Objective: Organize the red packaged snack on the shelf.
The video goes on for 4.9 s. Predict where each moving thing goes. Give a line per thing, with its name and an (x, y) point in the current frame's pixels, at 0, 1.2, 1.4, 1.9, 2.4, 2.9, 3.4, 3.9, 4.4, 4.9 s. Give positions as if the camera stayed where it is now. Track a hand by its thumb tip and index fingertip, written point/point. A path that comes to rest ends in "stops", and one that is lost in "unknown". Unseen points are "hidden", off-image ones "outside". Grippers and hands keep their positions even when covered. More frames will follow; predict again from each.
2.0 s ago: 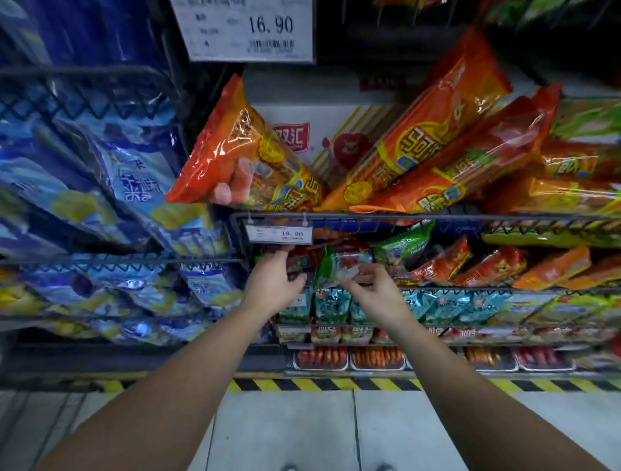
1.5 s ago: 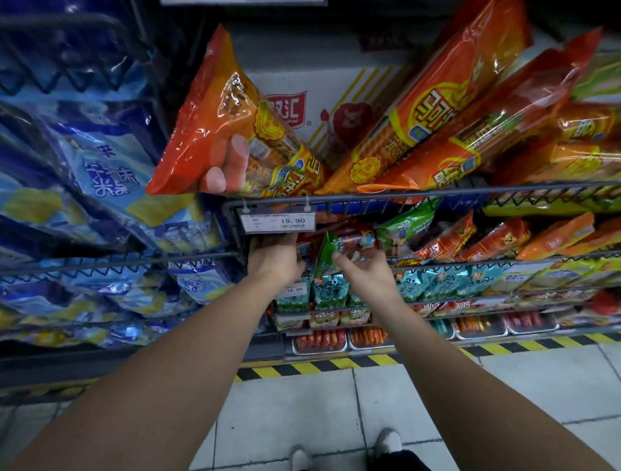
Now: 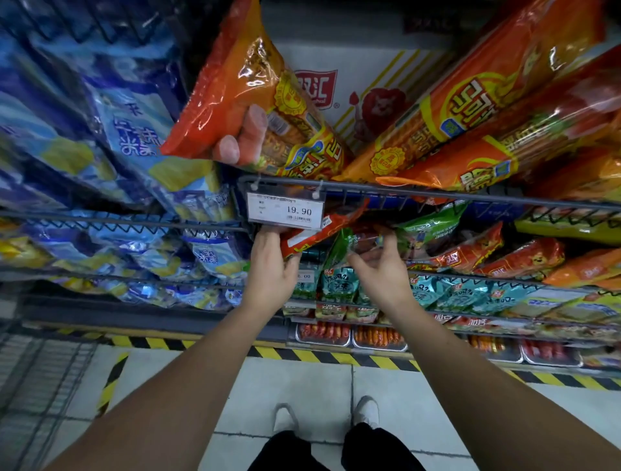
red sausage pack: (315, 233) (315, 230) (311, 230) (302, 227) (305, 230) (299, 227) (292, 228) stops
red sausage pack: (357, 243) (374, 234) (374, 234) (374, 234) (374, 234) (356, 242) (371, 242) (391, 250) (387, 248) (370, 241)
left hand: (297, 251)/(285, 228) (286, 247)/(284, 220) (286, 246)/(281, 217) (286, 234)/(279, 220) (280, 216)/(277, 218) (308, 244)/(285, 243) (357, 263)/(347, 233) (370, 253)/(371, 220) (360, 243)/(361, 221) (356, 258)/(334, 245)
right hand: (350, 249)/(378, 229) (322, 246)/(329, 246) (325, 244)/(333, 240) (312, 227)/(331, 238) (321, 227)/(335, 225) (362, 248)/(376, 231) (420, 245)/(444, 236) (408, 243)/(468, 214) (405, 240)/(475, 206) (415, 245)/(468, 212)

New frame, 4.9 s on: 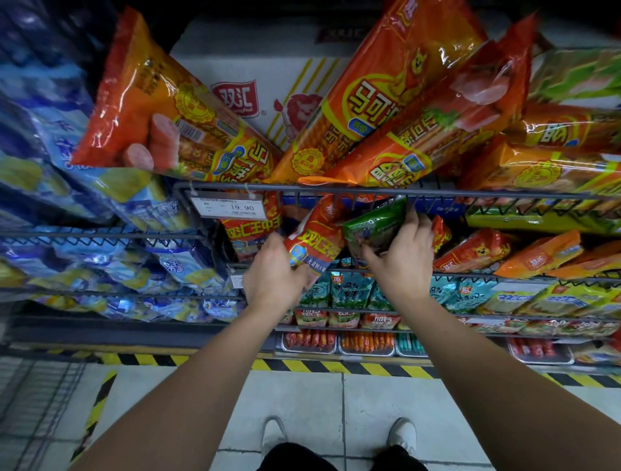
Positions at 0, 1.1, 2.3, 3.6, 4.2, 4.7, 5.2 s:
red sausage pack: (315, 241) (302, 245) (313, 224) (317, 227) (319, 218) stops
red sausage pack with green end: (374, 226) (368, 219) (364, 220) (360, 236) (356, 238) stops
left hand: (306, 259)/(284, 247) (303, 272)/(286, 245) (306, 234)/(295, 243) (310, 258)/(302, 268) (341, 271)/(320, 253) (345, 257)/(323, 233) (368, 260)/(341, 229)
right hand: (364, 244)/(412, 209) (320, 269)/(329, 238) (361, 253)/(370, 216) (364, 243)/(375, 202) (379, 225)/(377, 227) (376, 259)/(392, 229) (371, 262)/(375, 226)

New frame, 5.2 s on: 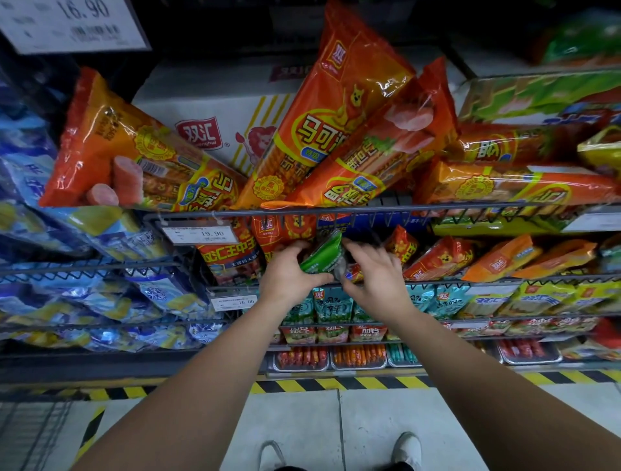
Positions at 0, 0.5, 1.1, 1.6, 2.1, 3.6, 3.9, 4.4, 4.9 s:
red sausage pack with green end: (325, 255) (329, 264) (293, 274) (302, 303) (326, 318) (328, 264) (329, 261) (331, 249) (354, 250)
red sausage pack: (400, 247) (400, 247) (400, 247) (400, 247) (400, 247) (400, 247) (400, 247) (410, 229) (427, 228)
left hand: (338, 274)/(313, 246) (338, 278)/(317, 263) (280, 289)/(269, 277) (287, 324)/(285, 311) (304, 330)/(298, 308) (324, 284)/(315, 256) (327, 278)/(318, 257) (332, 271)/(319, 250) (347, 267)/(338, 257)
right hand: (342, 276)/(344, 241) (344, 282)/(342, 248) (331, 287)/(338, 289) (320, 298)/(320, 290) (335, 311)/(340, 295) (329, 282)/(332, 252) (330, 277)/(334, 248) (368, 271)/(367, 239) (389, 269)/(399, 245)

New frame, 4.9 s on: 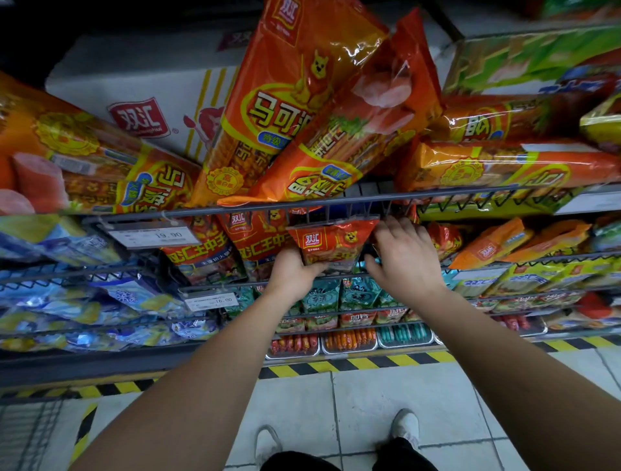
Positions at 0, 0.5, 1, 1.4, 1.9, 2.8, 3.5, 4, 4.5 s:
red sausage pack with green end: (332, 244) (321, 235) (321, 234) (318, 237) (312, 232) stops
red sausage pack: (411, 216) (377, 234) (380, 222) (409, 213) (397, 222) (378, 238) (371, 240) (366, 235) (362, 229)
left hand: (328, 261)/(318, 249) (322, 243)/(309, 243) (313, 242)/(308, 254) (317, 269)/(311, 277) (376, 274)/(358, 239) (388, 257)/(364, 224) (359, 239)/(348, 217) (365, 241)/(353, 223) (353, 241)/(332, 221)
right hand: (372, 261)/(382, 234) (375, 254)/(376, 229) (382, 252)/(372, 238) (373, 250)/(374, 246) (366, 247)/(368, 245) (390, 279)/(385, 260) (399, 267)/(411, 233) (372, 248)/(387, 206) (387, 221)/(402, 213)

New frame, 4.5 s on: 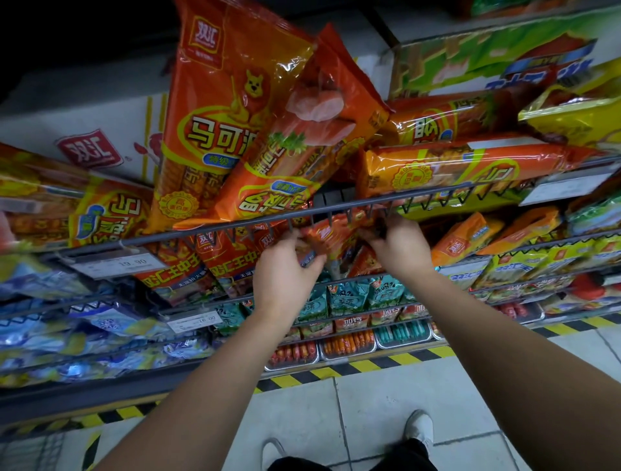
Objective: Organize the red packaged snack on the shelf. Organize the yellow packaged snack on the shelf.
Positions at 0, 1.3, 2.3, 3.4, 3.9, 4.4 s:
red sausage pack: (367, 260) (375, 259) (418, 232) (394, 231) stops
orange-yellow sausage pack: (463, 240) (463, 240) (463, 240) (463, 240) (448, 247) (448, 245)
left hand: (324, 250)/(303, 231) (337, 276)/(332, 267) (360, 264)/(347, 246) (379, 272)/(361, 250) (421, 269)/(405, 253) (434, 270)/(420, 258)
right hand: (359, 226)/(374, 216) (380, 255)/(385, 228) (444, 225)/(445, 210) (421, 240)/(442, 203) (468, 244)/(471, 216) (475, 240)/(462, 214)

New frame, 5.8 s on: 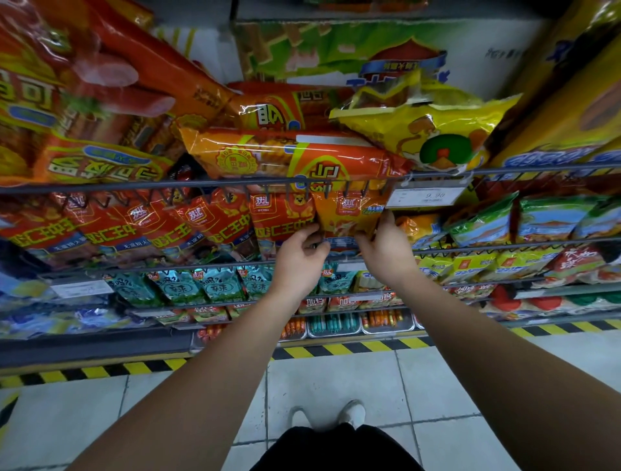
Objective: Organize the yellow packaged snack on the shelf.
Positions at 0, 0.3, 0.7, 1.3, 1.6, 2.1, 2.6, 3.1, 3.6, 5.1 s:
orange-yellow sausage pack: (418, 229) (392, 238) (391, 238) (404, 225) (420, 219) (418, 222) (415, 222) (422, 219) (431, 219) (431, 219)
orange-yellow sausage pack with blue and green end: (481, 223) (481, 223) (481, 223) (481, 223) (481, 223) (481, 223) (481, 223) (511, 225) (465, 231) (464, 240)
left hand: (328, 239)/(318, 221) (334, 241)/(319, 220) (340, 242)/(325, 235) (388, 253)/(370, 243) (417, 234)/(405, 224) (398, 218)/(385, 215) (390, 215)/(387, 252) (437, 241)/(426, 234) (487, 239)/(461, 207) (500, 238)/(463, 243)
right hand: (361, 232)/(374, 215) (388, 247)/(388, 227) (410, 240)/(418, 202) (432, 225)/(432, 202) (440, 223)/(446, 205) (433, 219)/(441, 209) (425, 218)/(434, 209) (476, 228)/(479, 206) (494, 246)/(504, 217) (500, 254)/(482, 256)

